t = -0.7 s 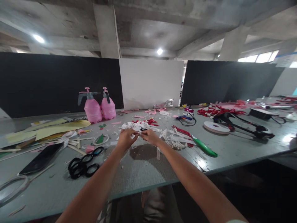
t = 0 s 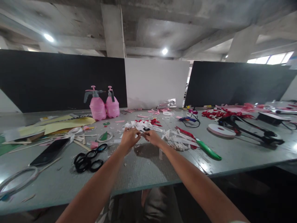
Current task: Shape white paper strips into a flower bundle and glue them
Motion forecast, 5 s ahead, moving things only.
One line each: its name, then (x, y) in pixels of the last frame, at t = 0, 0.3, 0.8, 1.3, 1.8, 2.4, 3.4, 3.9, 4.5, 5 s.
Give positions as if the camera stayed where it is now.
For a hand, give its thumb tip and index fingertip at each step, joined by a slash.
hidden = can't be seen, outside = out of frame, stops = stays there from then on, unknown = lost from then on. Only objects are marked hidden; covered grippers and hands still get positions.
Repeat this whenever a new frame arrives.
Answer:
right hand: (142, 135)/(146, 140) (143, 136)/(145, 140) (142, 137)/(145, 141) (143, 133)/(145, 137) (142, 133)/(145, 136) (143, 133)/(145, 138) (141, 135)/(145, 141) (145, 129)/(146, 132) (142, 133)/(144, 134) (142, 130)/(144, 135)

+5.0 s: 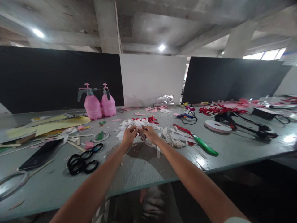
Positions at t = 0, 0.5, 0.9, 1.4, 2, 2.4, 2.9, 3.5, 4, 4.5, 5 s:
left hand: (139, 129)/(139, 131) (138, 127)/(141, 127) (133, 126)/(132, 134) (137, 130)/(138, 128) (137, 133)/(138, 132) (137, 134)/(138, 133) (137, 134)/(138, 134) (134, 131)/(135, 131) (138, 130)/(136, 134) (137, 128)/(135, 130) (137, 128)/(134, 126)
right hand: (139, 129)/(141, 134) (137, 131)/(138, 137) (137, 135)/(137, 137) (140, 129)/(141, 134) (140, 134)/(141, 139) (140, 136)/(140, 140) (139, 135)/(140, 140) (139, 135)/(140, 138) (136, 132)/(140, 138) (136, 132)/(141, 137) (137, 132)/(142, 134)

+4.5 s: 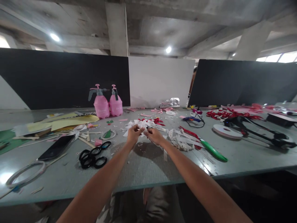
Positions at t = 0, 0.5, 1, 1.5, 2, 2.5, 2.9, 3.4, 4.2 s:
white ribbon-like paper strip: (143, 131) (144, 129) (144, 130) (143, 130) (145, 131) (146, 131) (147, 133) stops
left hand: (145, 127)/(142, 129) (144, 127)/(141, 125) (145, 127)/(143, 128) (142, 126)/(140, 132) (144, 130)/(145, 130) (145, 130)/(145, 128) (145, 131)/(146, 131) (146, 132)/(146, 133) (146, 133)/(146, 134)

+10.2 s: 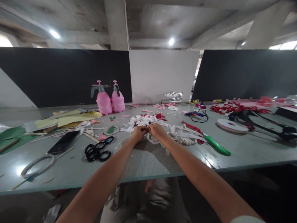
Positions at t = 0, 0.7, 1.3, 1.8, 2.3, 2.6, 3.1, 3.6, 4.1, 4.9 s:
white ribbon-like paper strip: (148, 131) (150, 128) (150, 127) (148, 126) (147, 128) (146, 126) (147, 127) (146, 124) (141, 125) (145, 125)
left hand: (148, 130)/(149, 130) (148, 129)/(148, 129) (147, 130)/(150, 128) (147, 127)/(148, 122) (148, 126)/(147, 128) (145, 122)/(143, 126) (147, 124)/(145, 127) (142, 120)/(140, 122) (135, 117)/(135, 117) (145, 121)/(144, 119)
right hand: (150, 129)/(150, 129) (152, 124)/(152, 124) (154, 121)/(154, 125) (148, 126)/(149, 130) (147, 130)/(149, 130) (147, 128)/(149, 130) (147, 127)/(148, 130) (148, 128)/(150, 130) (151, 130)/(151, 129) (146, 126)/(150, 131)

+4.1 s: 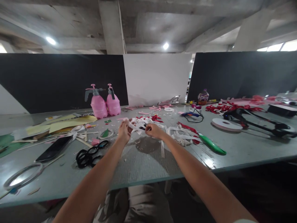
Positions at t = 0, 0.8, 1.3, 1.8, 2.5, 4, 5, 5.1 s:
white ribbon-like paper strip: (135, 128) (139, 128) (137, 127) (136, 125) (143, 116) (141, 125) (150, 126) (150, 126)
left hand: (129, 119)/(129, 120) (139, 123)/(138, 122) (123, 118)/(124, 118) (98, 116)/(105, 119) (145, 111)/(144, 117) (133, 118)/(135, 121) (149, 133)/(148, 133) (146, 127)/(147, 130)
right hand: (146, 133)/(146, 132) (140, 129)/(145, 133) (148, 125)/(149, 128) (166, 109)/(164, 105) (167, 108)/(162, 104) (150, 118)/(149, 119) (157, 113)/(156, 117) (160, 112)/(158, 116)

